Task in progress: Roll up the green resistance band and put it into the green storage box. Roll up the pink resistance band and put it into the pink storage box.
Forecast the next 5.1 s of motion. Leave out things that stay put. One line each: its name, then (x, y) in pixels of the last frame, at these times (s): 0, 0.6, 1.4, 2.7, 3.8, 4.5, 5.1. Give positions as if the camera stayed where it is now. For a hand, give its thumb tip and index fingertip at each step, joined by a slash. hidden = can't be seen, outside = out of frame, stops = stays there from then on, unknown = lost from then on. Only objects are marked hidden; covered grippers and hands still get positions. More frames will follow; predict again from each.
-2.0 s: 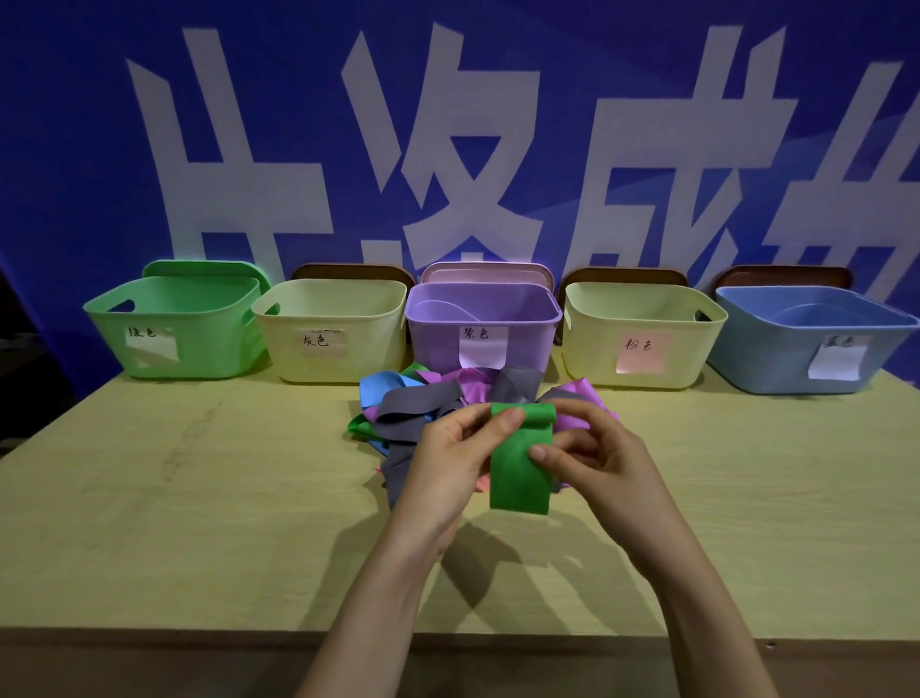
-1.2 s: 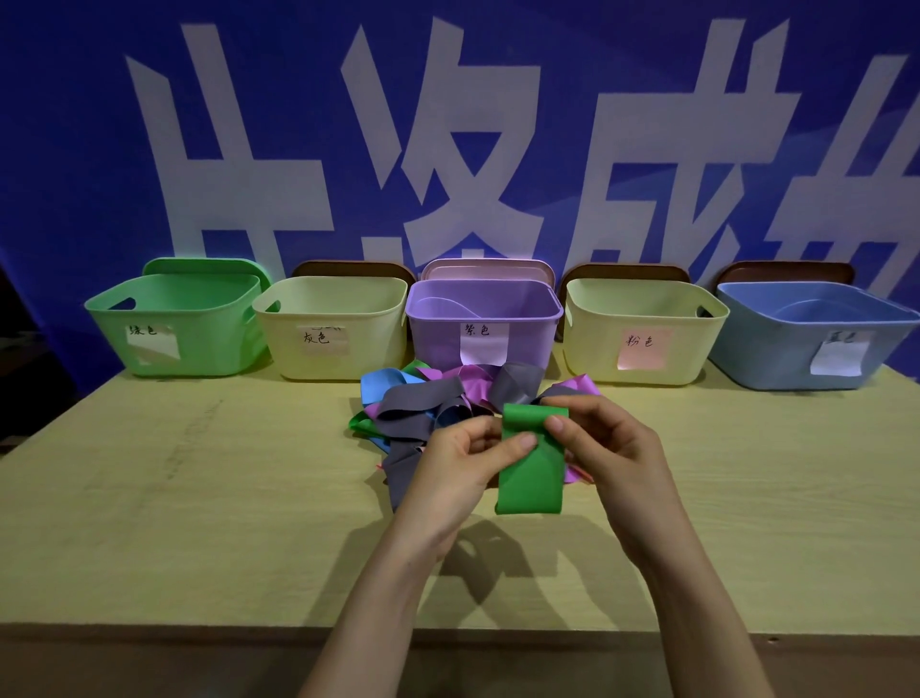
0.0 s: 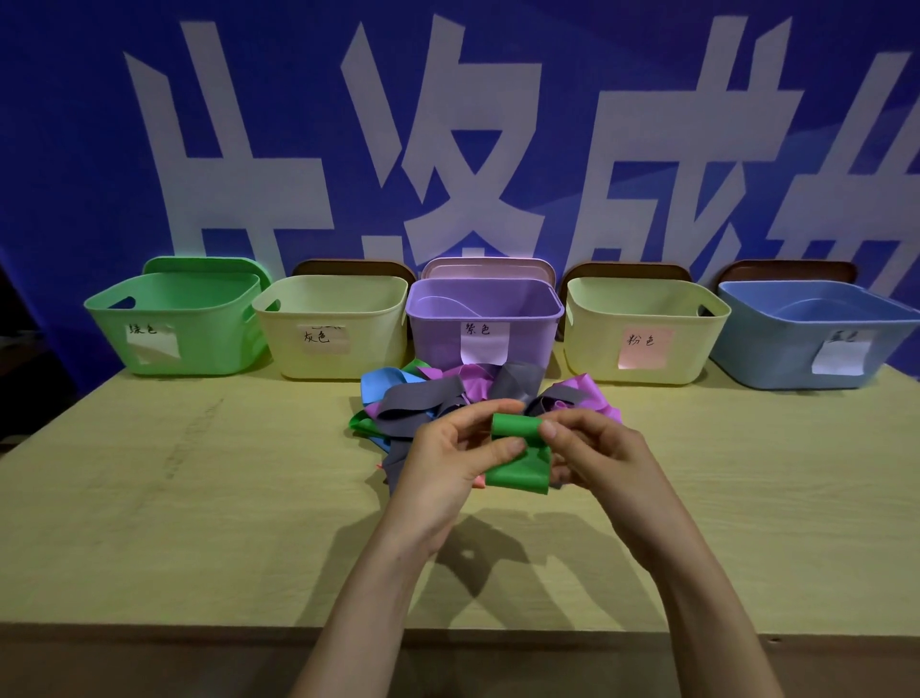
green resistance band: (519, 452) (530, 438) (525, 432) (247, 161) (186, 313) (197, 340) (190, 327)
left hand: (528, 445)/(528, 403) (525, 457)/(529, 435) (530, 463)/(512, 433) (252, 188)/(236, 171) (155, 311)/(162, 313) (160, 336)/(166, 344) (154, 298)/(158, 302)
right hand: (542, 432)/(533, 428) (541, 441)/(538, 411) (527, 442)/(538, 414) (249, 170)/(254, 157) (191, 321)/(195, 314) (195, 349)/(203, 351) (192, 294)/(195, 301)

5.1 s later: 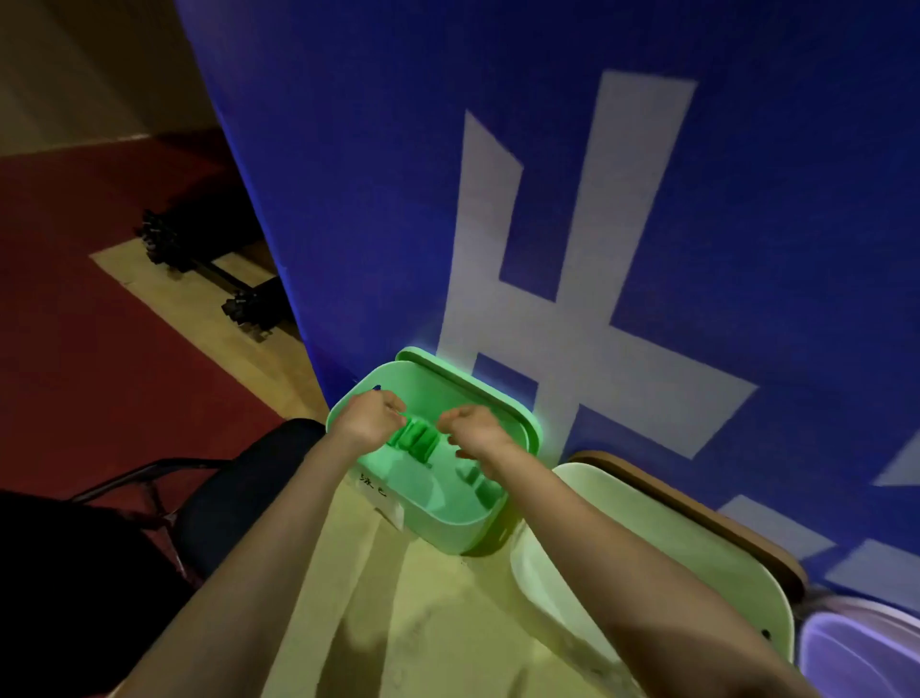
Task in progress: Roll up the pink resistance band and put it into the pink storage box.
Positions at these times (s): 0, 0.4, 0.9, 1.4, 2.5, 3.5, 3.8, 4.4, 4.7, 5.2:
left hand: (397, 416)/(401, 410) (623, 585)/(635, 561) outside outside outside outside unknown
right hand: (439, 424)/(440, 423) (780, 622)/(775, 602) outside outside unknown

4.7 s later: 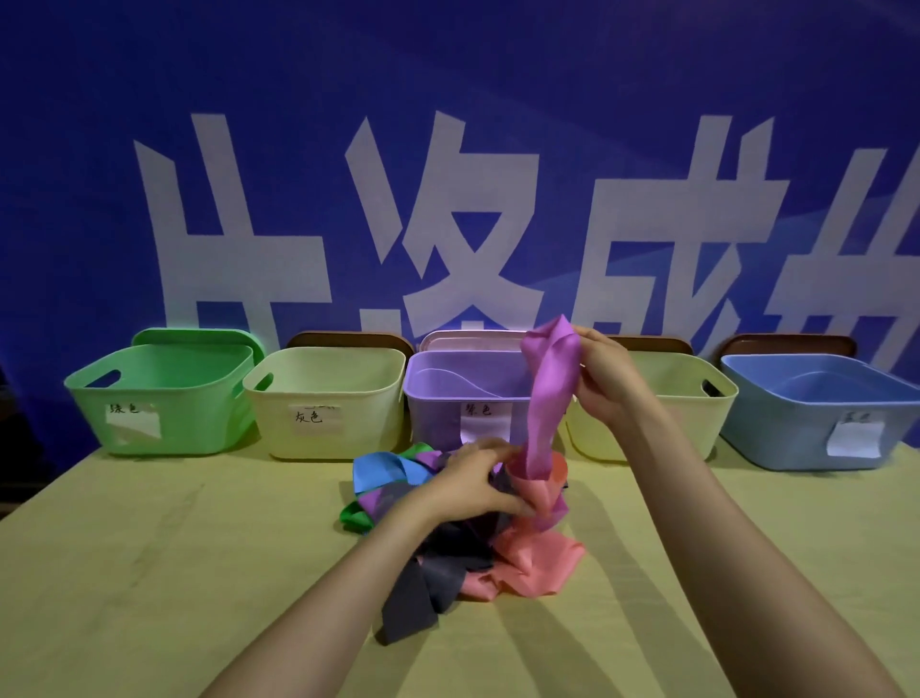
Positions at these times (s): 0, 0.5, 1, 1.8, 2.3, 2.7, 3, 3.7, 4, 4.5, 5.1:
pink resistance band: (536, 496) (512, 462) (493, 462) (461, 487) (474, 449) (467, 458) (471, 463) (508, 418) (532, 425) (517, 431) (522, 423)
purple resistance band: (549, 391) (484, 423) (476, 429) (493, 426) (461, 395) (514, 357) (525, 438) (539, 544) stops
left hand: (535, 506)/(534, 457) (496, 358)/(501, 376) (442, 378)/(423, 426) (430, 387)/(435, 406) (441, 366)/(433, 373) (416, 374)/(425, 379) (421, 357)/(428, 357) (493, 315)/(508, 322) (481, 347)/(471, 356) (468, 414)/(447, 405) (430, 381)/(445, 384)
right hand: (559, 347)/(545, 337) (532, 358)/(525, 362) (527, 384)/(530, 379) (531, 382)/(541, 381) (486, 398)/(490, 394) (550, 334)/(561, 334) (553, 394)/(566, 389) (516, 410)/(524, 373) (584, 334)/(572, 337) (575, 351)/(571, 339) (576, 362)/(570, 362)

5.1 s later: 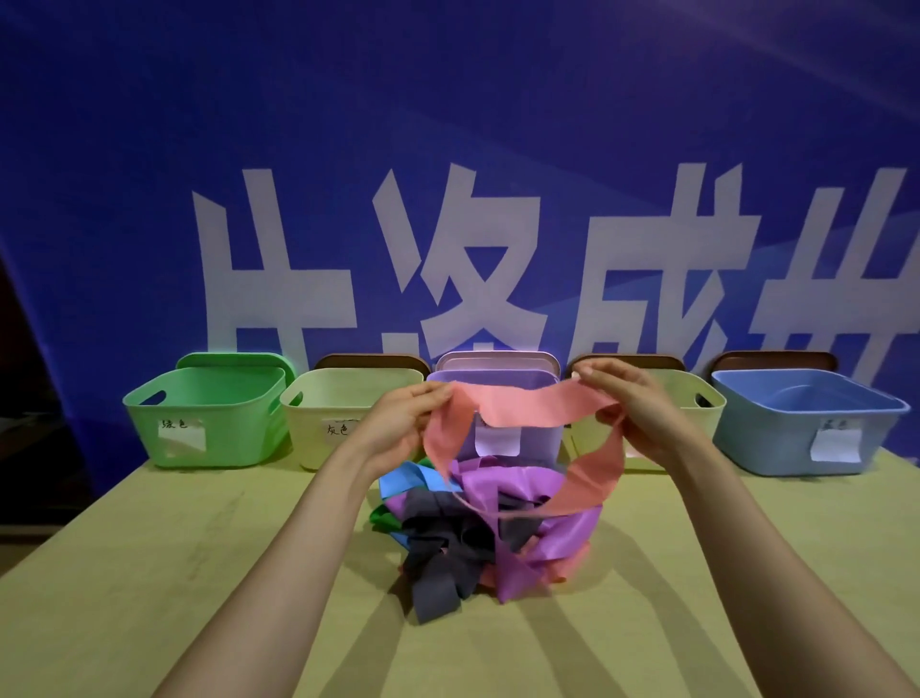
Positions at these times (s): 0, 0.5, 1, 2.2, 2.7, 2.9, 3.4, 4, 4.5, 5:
pink resistance band: (532, 425) (519, 437) (521, 430) (524, 410) (526, 390) (547, 404) (538, 418) (520, 589) (523, 584) (505, 557)
left hand: (453, 391)/(466, 393) (525, 363)/(533, 347) (495, 442)/(500, 433) (477, 486)/(482, 451) (452, 454)/(454, 441) (511, 441)/(500, 405) (536, 388)/(544, 389) (520, 533)/(517, 527) (519, 468)/(516, 464) (505, 438)/(506, 435)
right hand: (576, 373)/(571, 373) (544, 348)/(543, 347) (548, 335)/(548, 344) (569, 314)/(565, 321) (568, 292)/(563, 298) (547, 303)/(541, 307) (547, 318)/(543, 319) (521, 449)/(520, 451) (532, 462)/(525, 458) (524, 438)/(515, 426)

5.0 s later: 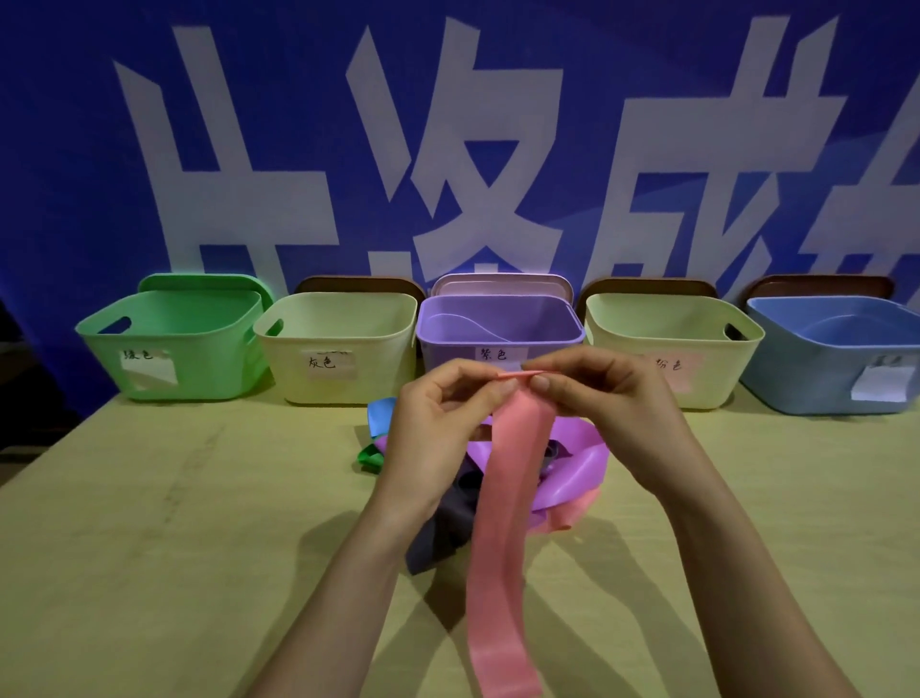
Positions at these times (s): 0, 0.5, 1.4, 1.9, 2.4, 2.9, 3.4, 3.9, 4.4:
pink resistance band: (506, 525) (510, 536) (517, 539) (517, 541) (515, 549) (559, 561) (540, 631) (534, 585) (517, 524)
left hand: (509, 383)/(510, 378) (513, 391)/(518, 395) (532, 415)/(523, 390) (520, 410)/(526, 409) (533, 447)/(529, 429) (573, 515)/(578, 477) (533, 486)/(547, 497) (523, 450)/(527, 441) (507, 421)/(512, 420)
right hand: (533, 383)/(522, 367) (521, 411)/(513, 395) (541, 424)/(553, 402) (534, 446)/(543, 401) (540, 439)/(535, 436) (584, 468)/(572, 445) (542, 510)/(544, 485) (536, 453)/(532, 442) (518, 433)/(522, 419)

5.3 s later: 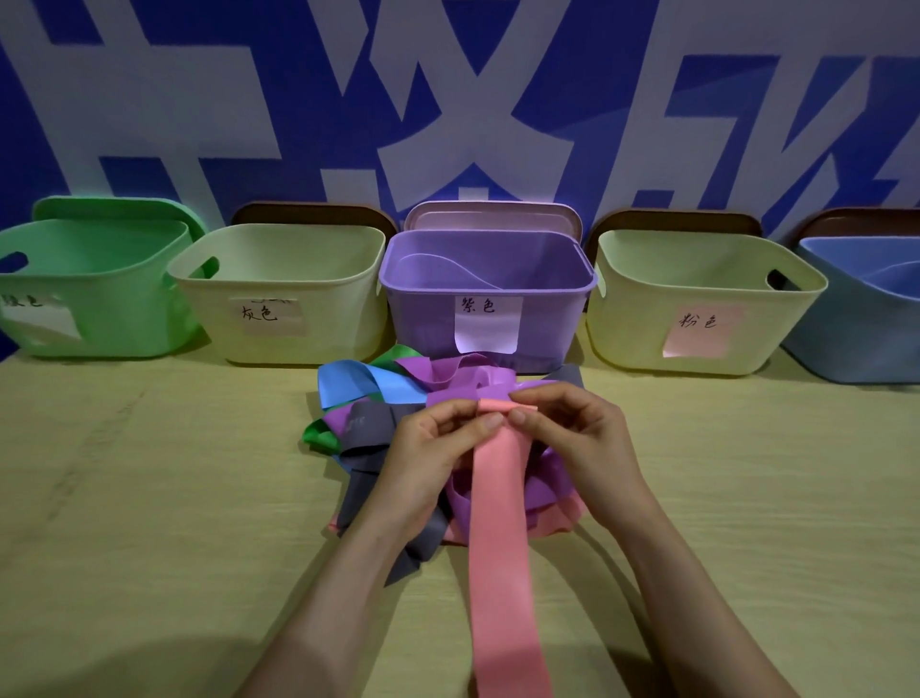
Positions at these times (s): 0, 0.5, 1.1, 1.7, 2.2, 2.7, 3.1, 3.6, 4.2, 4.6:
pink resistance band: (502, 544) (509, 546) (513, 538) (509, 527) (500, 518) (501, 503) (505, 503) (500, 490) (514, 476) (510, 472)
left hand: (500, 421)/(502, 405) (488, 409)/(493, 408) (500, 424)/(493, 401) (496, 416)/(501, 414) (495, 431)/(492, 404) (504, 431)/(508, 420) (509, 428)/(512, 421) (493, 433)/(491, 407) (503, 434)/(508, 418) (496, 418)/(502, 413)
right hand: (511, 417)/(515, 403) (498, 436)/(508, 393) (521, 410)/(519, 411) (505, 435)/(510, 410) (503, 430)/(506, 408) (514, 426)/(519, 410) (510, 438)/(517, 416) (502, 439)/(507, 398) (520, 416)/(518, 399) (511, 433)/(511, 401)

